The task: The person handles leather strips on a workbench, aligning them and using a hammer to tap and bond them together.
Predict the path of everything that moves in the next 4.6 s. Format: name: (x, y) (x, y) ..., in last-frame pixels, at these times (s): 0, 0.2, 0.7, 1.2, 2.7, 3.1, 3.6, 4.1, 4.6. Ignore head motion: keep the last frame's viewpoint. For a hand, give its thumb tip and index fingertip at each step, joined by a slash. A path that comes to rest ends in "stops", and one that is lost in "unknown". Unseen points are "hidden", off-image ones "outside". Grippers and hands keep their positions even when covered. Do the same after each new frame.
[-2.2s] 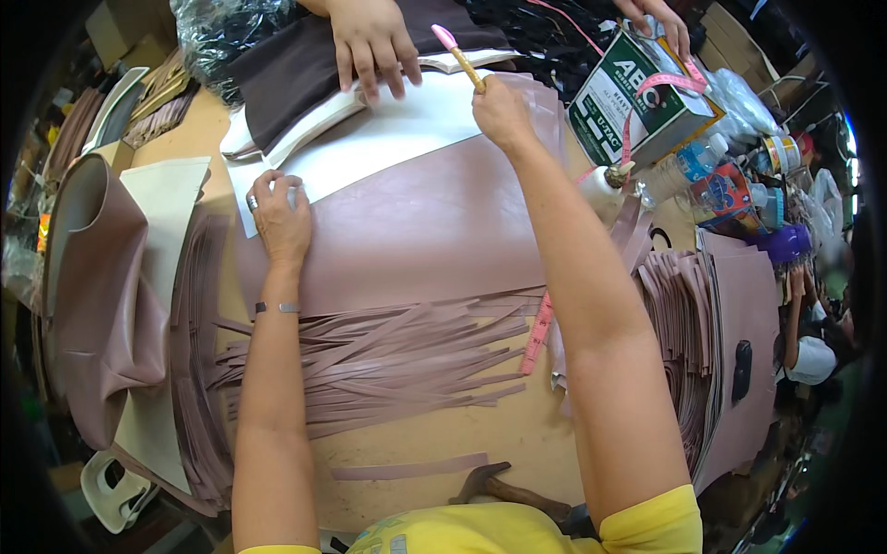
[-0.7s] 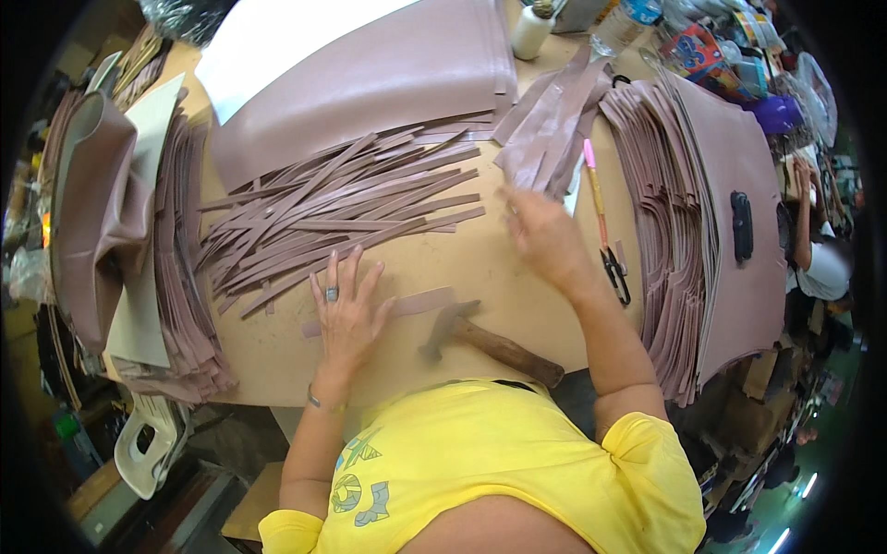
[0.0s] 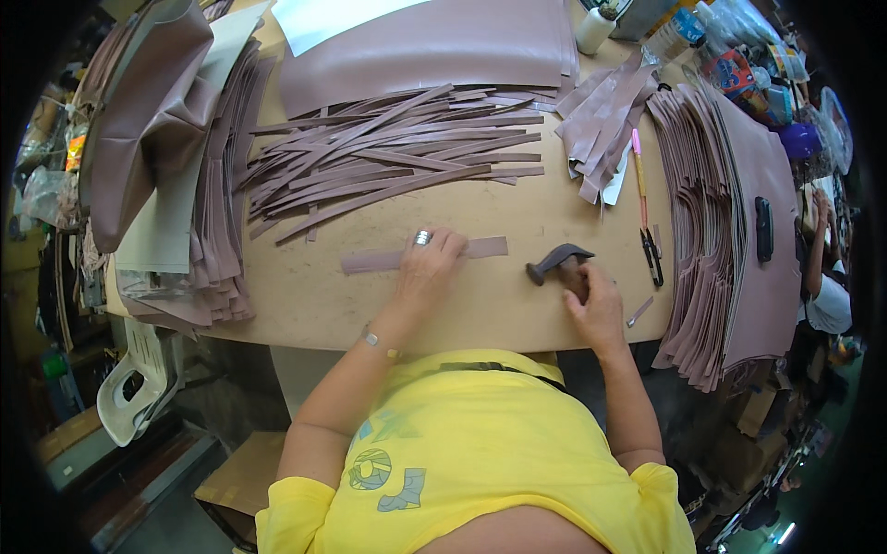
hammer with wooden handle: (572, 278) (597, 267) (600, 284) (600, 284) (591, 271) (591, 269) (586, 288) (578, 299) (583, 285)
short mauve leather strip with white back: (424, 255) (421, 266) (426, 277) (441, 268) (439, 271) (442, 273) (448, 273) stops
left hand: (459, 262)/(460, 243) (457, 256)/(460, 236) (449, 275)/(473, 252) (413, 281)/(427, 256) (492, 276)/(493, 264) (495, 272)/(499, 265) (497, 270)/(509, 250) (506, 272)/(513, 255) (498, 269)/(506, 250)
right hand: (567, 296)/(580, 268) (593, 278)/(607, 253) (494, 263)/(488, 240) (507, 275)/(504, 255) (576, 279)/(594, 260) (579, 276)/(593, 257) (576, 303)/(592, 268) (566, 318)/(580, 279) (571, 299)/(590, 265)

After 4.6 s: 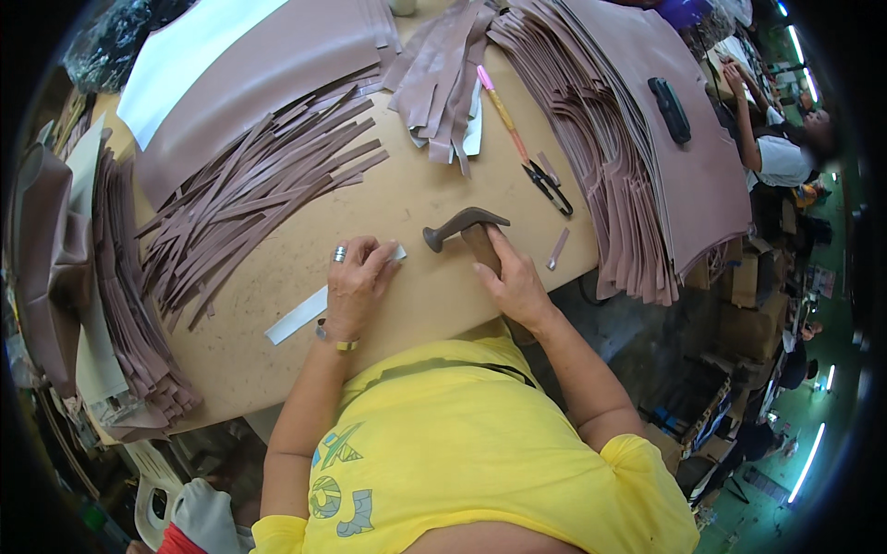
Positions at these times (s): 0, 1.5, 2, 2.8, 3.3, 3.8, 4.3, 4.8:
hammer with wooden handle: (484, 248) (457, 267) (455, 266) (452, 264) (447, 262) (435, 277) (427, 272) (439, 268)
left hand: (393, 266)/(390, 246) (402, 262)/(402, 257) (397, 265)/(395, 260) (390, 267)/(387, 261) (385, 270)/(385, 266) (377, 275)/(373, 269) (367, 284)/(362, 277) (369, 282)/(363, 278)
right hand: (479, 266)/(487, 224) (468, 279)/(445, 236) (464, 279)/(441, 237) (462, 275)/(439, 236) (461, 277)/(431, 237) (454, 284)/(418, 247) (452, 283)/(409, 248) (460, 279)/(421, 247)

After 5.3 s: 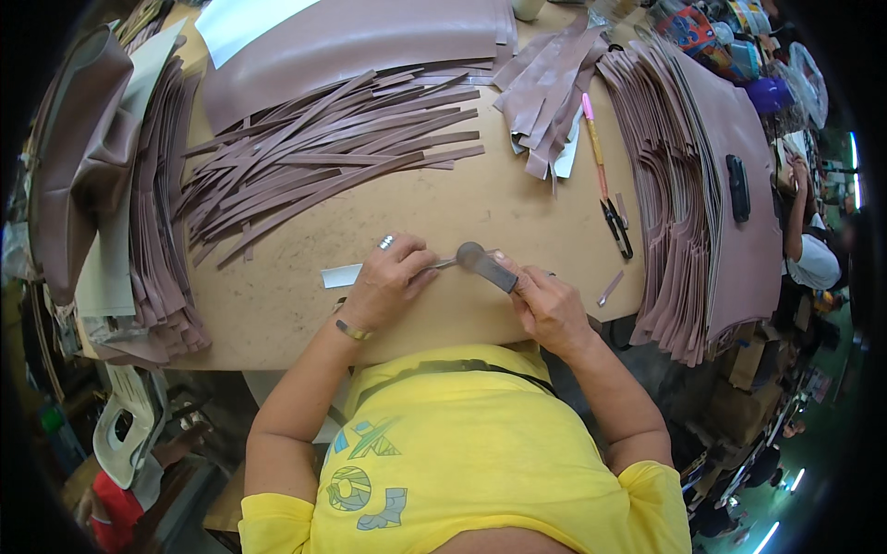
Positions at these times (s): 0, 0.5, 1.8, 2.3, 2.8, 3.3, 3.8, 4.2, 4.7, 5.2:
hammer with wooden handle: (509, 281) (503, 278) (498, 286) (483, 286) (464, 288) (454, 276) (435, 284) (432, 276) (415, 279) (394, 286)
short mauve leather strip with white back: (407, 267) (409, 268) (428, 266) (427, 264) (423, 266) (423, 265) (423, 264) (422, 264) stops
left hand: (430, 273)/(431, 262) (433, 270)/(432, 266) (421, 269)/(420, 265) (415, 269)/(415, 266) (405, 270)/(404, 265) (393, 271)/(390, 265) (377, 271)/(374, 269) (367, 273)/(364, 267) (359, 274)/(355, 267) (351, 276)/(346, 268)
right hand: (520, 296)/(498, 251) (515, 292)/(490, 255) (510, 296)/(481, 259) (503, 295)/(469, 257) (490, 291)/(449, 257) (481, 288)/(437, 253) (470, 291)/(424, 257) (462, 285)/(418, 255) (447, 284)/(401, 256) (430, 289)/(382, 258)

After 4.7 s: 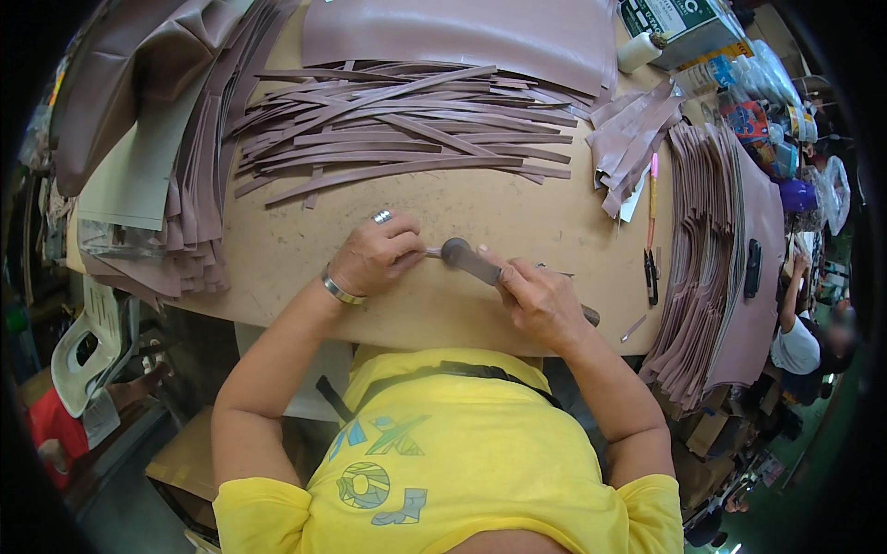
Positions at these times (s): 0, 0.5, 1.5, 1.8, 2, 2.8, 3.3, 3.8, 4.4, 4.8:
hammer with wooden handle: (495, 276) (476, 277) (507, 251) (616, 287) (613, 292) (622, 291) stops
short mauve leather strip with white back: (482, 260) (478, 261) (489, 259) (485, 267) (481, 282) hidden hidden hidden hidden hidden
long mauve leather strip with white back: hidden hidden hidden hidden hidden hidden (618, 133) (616, 130) (626, 119) (700, 153)
left hand: (417, 255)/(418, 248) (407, 255)/(409, 246) (411, 236)/(411, 220) (492, 276)/(503, 263) (484, 268)/(490, 260) (746, 426)/(764, 416) (620, 156)/(615, 124) (613, 134)/(605, 130) (630, 115)/(625, 119) (672, 126)/(667, 133)
right hand: (508, 288)/(479, 250) (493, 289)/(464, 247) (492, 276)/(495, 227) (597, 286)/(595, 260) (598, 292)/(605, 274) (638, 131)/(658, 114) (636, 139)/(653, 118) (620, 141)/(646, 123) (619, 124)/(628, 113) (615, 116)/(629, 99)

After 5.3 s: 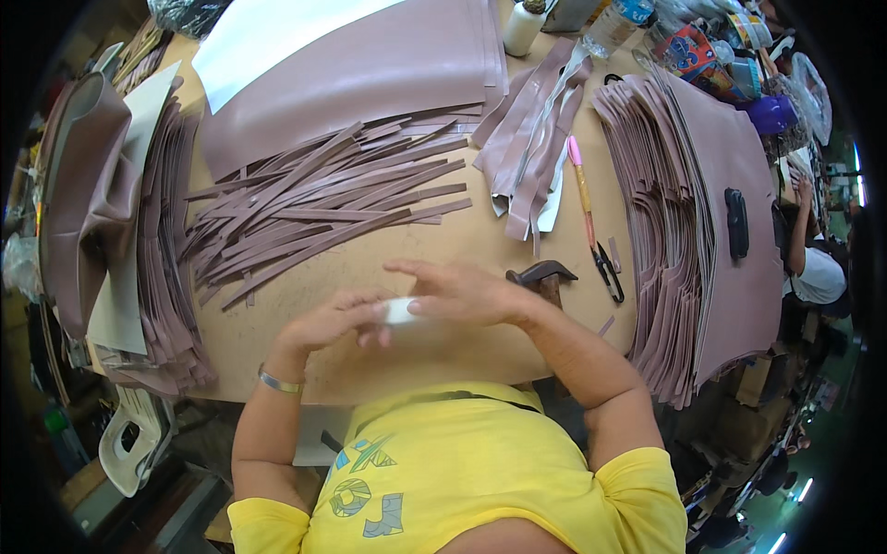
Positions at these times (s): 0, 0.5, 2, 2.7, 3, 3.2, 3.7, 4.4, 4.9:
hammer with wooden handle: (550, 296) (550, 296) (552, 303) (537, 324) (535, 326) (533, 326) stops
long mauve leather strip with white back: (401, 310) (367, 321) stops
left hand: (381, 306)/(393, 318) (287, 334)/(281, 321) (470, 310)/(473, 294) (470, 308)/(471, 298) (469, 307)/(471, 302) (468, 308)/(471, 303) (468, 309)/(472, 303) (465, 307)/(468, 301) (461, 309)/(462, 302)
right hand: (423, 297)/(395, 263) (443, 308)/(424, 280) (541, 308)/(560, 283) (535, 341)/(541, 306) (539, 340)/(534, 307) (538, 340)/(531, 307) (536, 340)/(523, 306) stops

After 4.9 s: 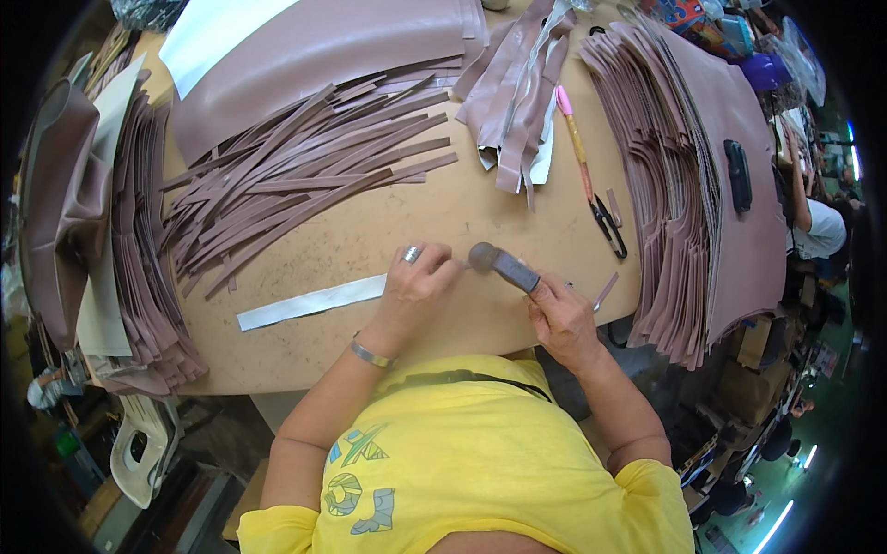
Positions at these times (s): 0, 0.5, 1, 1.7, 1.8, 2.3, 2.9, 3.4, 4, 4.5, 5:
hammer with wooden handle: (529, 284) (528, 282) (517, 298) (497, 300) (498, 292) (480, 301) (490, 297) (471, 302) (455, 304) (482, 302) (474, 297)
left hand: (455, 274)/(456, 266) (441, 278)/(444, 269) (441, 279)/(443, 271) (424, 279)/(426, 272) (417, 282)/(418, 274) (413, 281)/(413, 274) (405, 283)/(406, 277) (405, 282)/(405, 275) (391, 284)/(391, 279) (406, 286)/(405, 279) (401, 285)/(400, 281)
right hand: (538, 299)/(521, 264) (535, 297)/(518, 264) (530, 299)/(506, 268) (517, 301)/(484, 271) (516, 299)/(484, 267) (503, 303)/(467, 274) (509, 301)/(474, 271) (495, 306)/(457, 277) (482, 307)/(440, 278) (502, 306)/(467, 277) (498, 304)/(458, 276)

